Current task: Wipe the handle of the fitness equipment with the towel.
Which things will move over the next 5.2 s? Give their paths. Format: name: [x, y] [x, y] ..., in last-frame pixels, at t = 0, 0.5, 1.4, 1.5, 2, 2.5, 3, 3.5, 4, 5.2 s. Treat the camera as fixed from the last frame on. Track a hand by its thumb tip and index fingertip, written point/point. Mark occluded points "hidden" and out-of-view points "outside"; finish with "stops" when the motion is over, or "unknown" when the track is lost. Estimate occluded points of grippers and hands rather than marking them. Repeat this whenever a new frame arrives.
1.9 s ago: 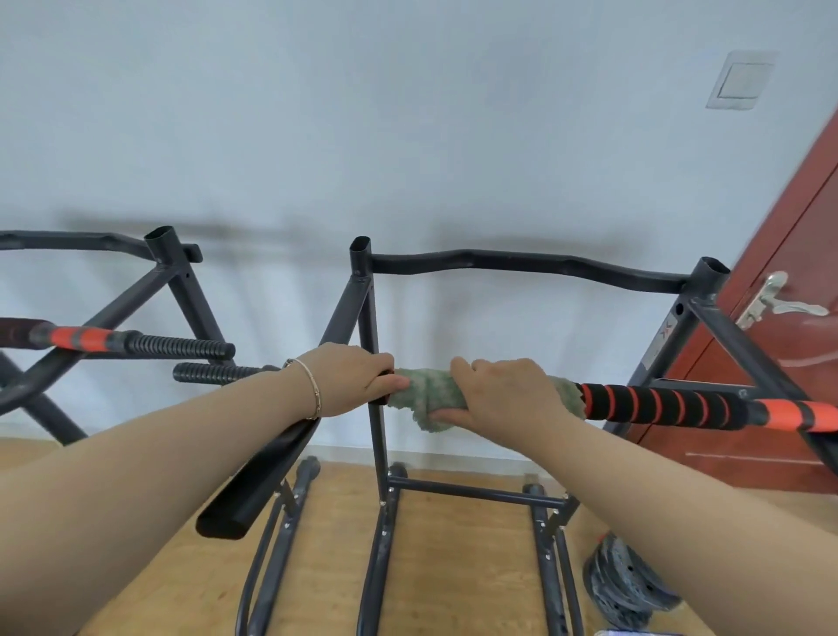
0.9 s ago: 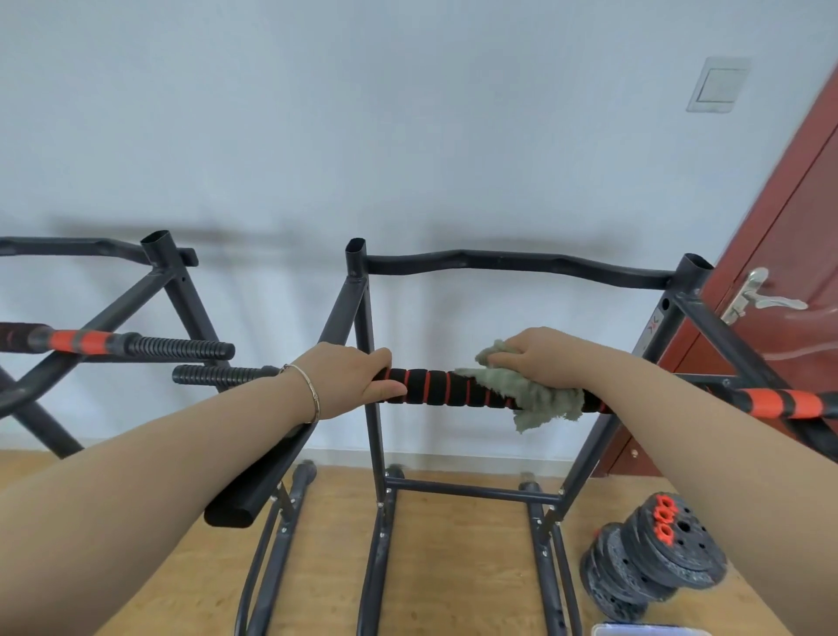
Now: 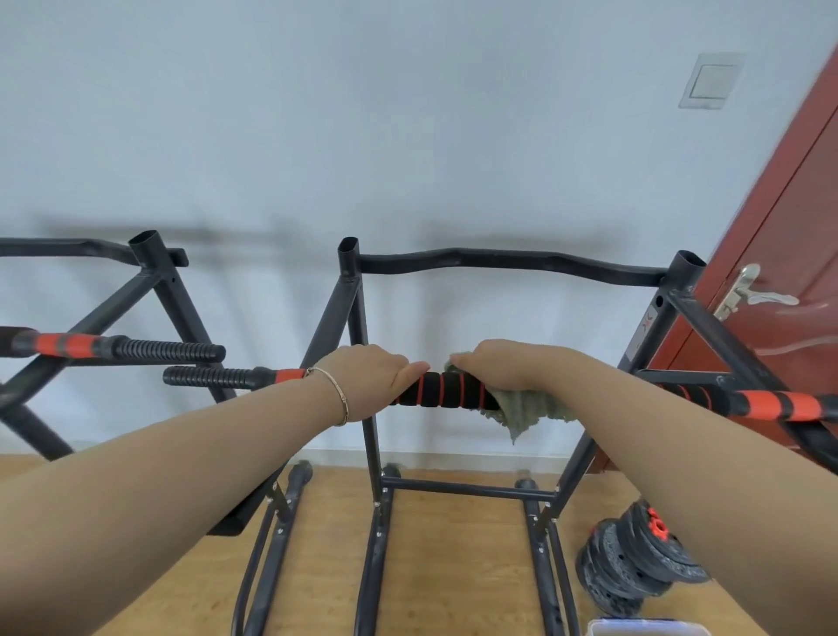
green towel: [521, 407] [496, 396] [544, 347] [546, 348] [525, 429] [460, 383] [489, 383] [443, 390] [470, 367] [487, 358]
black and red foam-grip barbell bar: [521, 393] [514, 394] [515, 394] [512, 394] [514, 393] [506, 385] [509, 385] [511, 385] [506, 382] [504, 385]
left hand: [397, 387]/[410, 375] [407, 382]/[423, 359] [413, 382]/[424, 365] [425, 357]/[424, 354] [401, 388]/[414, 365] [416, 390]/[387, 379] [412, 388]/[386, 372] [411, 376]/[405, 369] [402, 394]/[400, 354] [424, 400]/[408, 375]
right hand: [451, 355]/[472, 390] [465, 407]/[489, 379] [548, 278]/[540, 307] [542, 295]/[529, 323] [496, 391]/[500, 380] [430, 391]/[461, 375] [429, 347]/[466, 370] [419, 385]/[435, 389] [437, 315]/[457, 344] [483, 372]/[479, 354]

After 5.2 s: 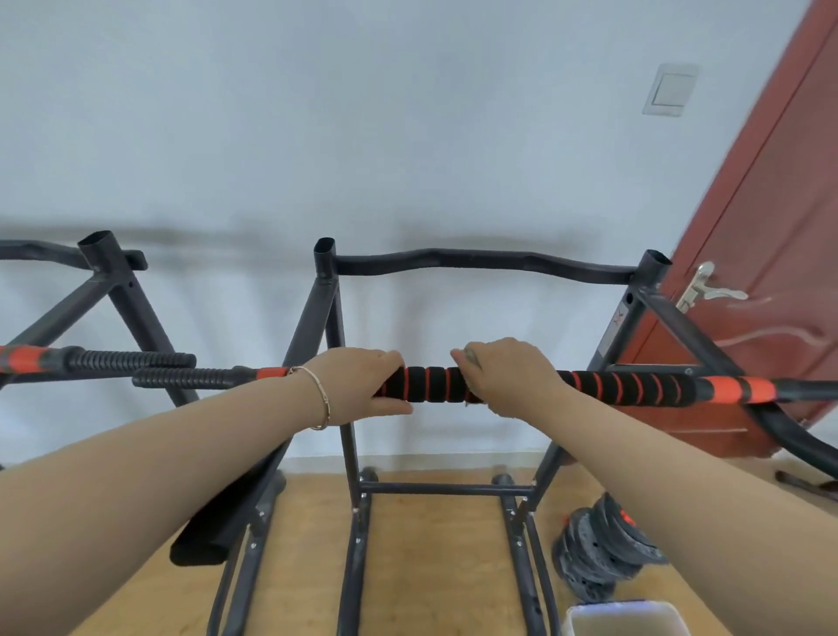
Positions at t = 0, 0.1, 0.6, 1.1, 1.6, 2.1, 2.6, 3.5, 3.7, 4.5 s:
green towel: [473, 359] [502, 381] [499, 356] [436, 352] [486, 369] [485, 325] [507, 318] [507, 391] [525, 378] [530, 386]
left hand: [411, 404]/[393, 379] [411, 399]/[390, 382] [425, 388]/[404, 369] [408, 393]/[385, 374] [405, 387]/[386, 370] [458, 300]/[454, 297] [459, 266]/[458, 270] [553, 390]/[537, 355] [563, 393]/[543, 361] [533, 366]/[523, 363]
right hand: [470, 373]/[464, 356] [484, 319]/[492, 351] [496, 368]/[502, 360] [412, 345]/[442, 364] [431, 351]/[447, 367] [498, 301]/[472, 311] [549, 295]/[561, 300] [603, 350]/[594, 350] [608, 361]/[590, 338] [617, 377]/[623, 378]

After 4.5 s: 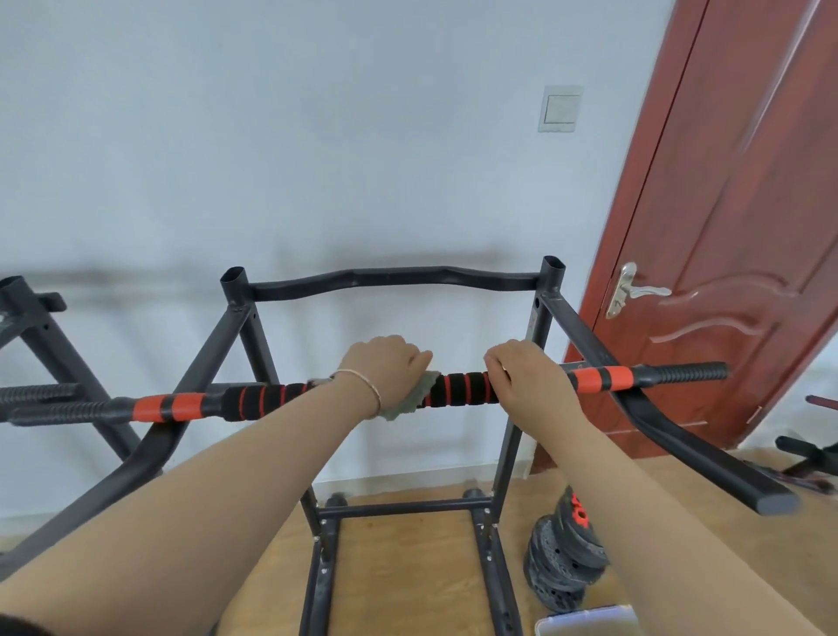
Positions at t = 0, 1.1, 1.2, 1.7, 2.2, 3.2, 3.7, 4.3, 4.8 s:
green towel: [412, 393] [429, 415] [430, 424] [442, 389] [446, 395] [393, 388] [460, 380] [452, 380] [419, 394]
left hand: [414, 373]/[405, 372] [482, 360]/[445, 406] [478, 363]/[446, 396] [445, 382]/[432, 392] [463, 384]/[423, 384] [388, 380]/[387, 361] [463, 378]/[426, 373] [428, 382]/[426, 368] [387, 398]/[397, 364]
right hand: [491, 377]/[497, 378] [532, 392]/[533, 383] [526, 394]/[532, 390] [528, 381]/[506, 336] [529, 374]/[505, 331] [530, 372]/[517, 356] [517, 362]/[507, 358] [506, 369]/[513, 371] [481, 381]/[465, 349]

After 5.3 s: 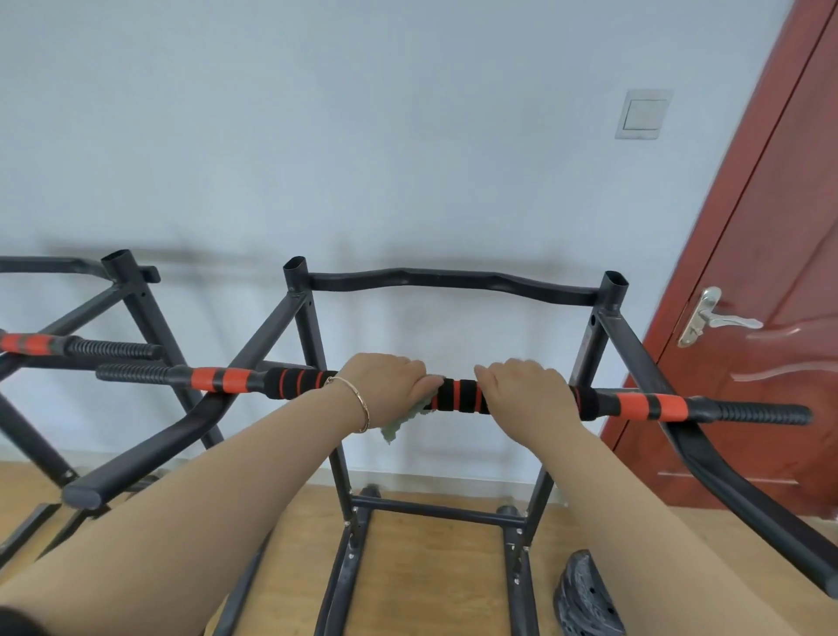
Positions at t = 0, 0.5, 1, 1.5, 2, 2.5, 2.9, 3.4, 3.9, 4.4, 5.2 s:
green towel: [409, 413] [358, 402] [359, 403] [389, 406] [371, 349] [419, 369] [390, 364] [366, 362] [341, 374] [287, 330] [124, 394]
black and red foam-grip barbell bar: [429, 393] [438, 393] [444, 397] [451, 393] [447, 394] [440, 388] [441, 387] [449, 382] [454, 378] [478, 398] [478, 398]
left hand: [425, 389]/[413, 385] [345, 395]/[355, 374] [370, 359]/[358, 383] [402, 374]/[404, 377] [358, 311]/[368, 332] [412, 374]/[396, 373] [384, 373]/[363, 380] [364, 385]/[361, 360] [350, 338]/[349, 347] [270, 283]/[287, 294] [38, 365]/[68, 343]
right hand: [491, 394]/[487, 375] [477, 384]/[491, 385] [447, 392]/[431, 366] [464, 384]/[457, 376] [466, 386]/[457, 379] [463, 378]/[455, 374] [452, 372]/[456, 400] [399, 365]/[417, 369] [397, 351]/[425, 386] [311, 328]/[306, 339] [148, 341]/[153, 366]

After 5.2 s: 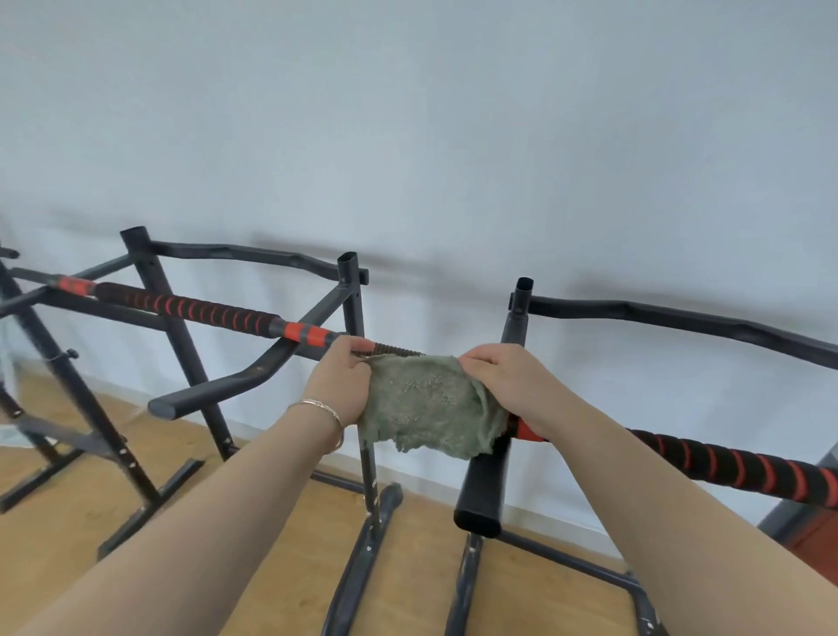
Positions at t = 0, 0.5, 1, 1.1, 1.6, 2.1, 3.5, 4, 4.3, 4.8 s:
green towel: [429, 404] [441, 436] [457, 426] [457, 426] [448, 429] [467, 408] [553, 435] [554, 431] [584, 407] [649, 447]
black and red foam-grip barbell bar: [694, 459] [709, 463] [715, 465] [711, 464] [721, 455] [722, 463] [776, 483] [772, 474] [782, 474] [801, 474]
left hand: [356, 362]/[375, 344] [443, 406]/[420, 405] [449, 398]/[431, 400] [453, 420]/[436, 401] [452, 391]/[428, 404] [457, 380]/[453, 385] [558, 416]/[537, 412] [568, 406]/[546, 410] [605, 349]/[584, 374] [677, 416]/[666, 444]
right hand: [463, 356]/[460, 381] [508, 384]/[530, 411] [519, 397]/[526, 400] [514, 400]/[526, 407] [534, 419]/[530, 401] [516, 393]/[533, 435] [601, 407]/[611, 443] [618, 392]/[665, 446] unknown

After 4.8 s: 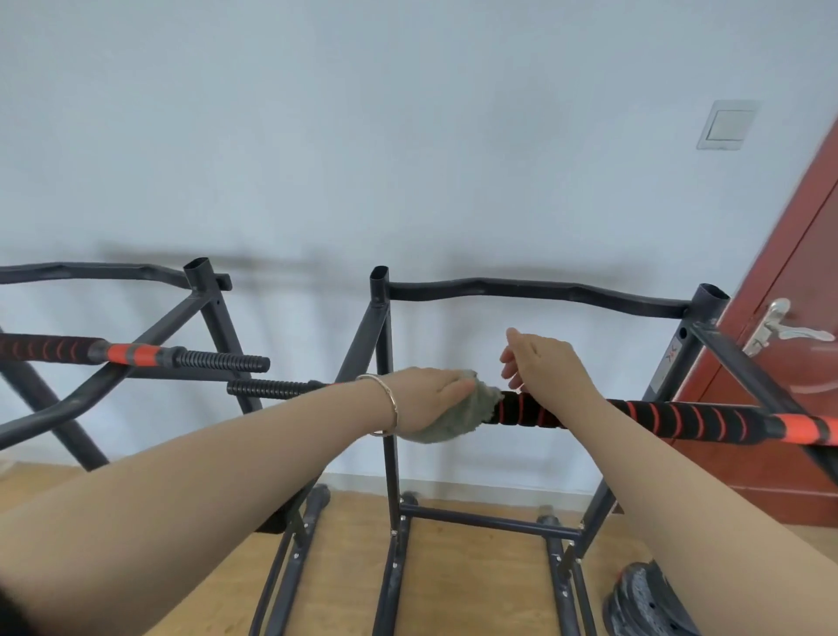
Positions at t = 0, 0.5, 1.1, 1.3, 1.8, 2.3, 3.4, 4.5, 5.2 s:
green towel: [456, 413] [444, 412] [443, 417] [454, 418] [522, 434] [543, 385] [578, 399] [525, 400] [485, 396]
black and red foam-grip barbell bar: [576, 413] [572, 419] [549, 409] [549, 407] [563, 409] [570, 408] [573, 402] [577, 408] [523, 393]
left hand: [474, 381]/[471, 407] [436, 373]/[426, 377] [405, 394]/[420, 372] [416, 395]/[431, 376] [446, 384]/[457, 369] [442, 393]/[449, 382] [495, 393]/[504, 387] [441, 385]/[451, 367] [392, 391]/[412, 386]
right hand: [514, 330]/[504, 367] [490, 360]/[495, 367] [444, 389]/[477, 404] [461, 375]/[478, 393] [489, 393]/[504, 389] [540, 354]/[525, 330] [572, 391]/[594, 390] [506, 349]/[527, 379] [472, 367]/[476, 354]

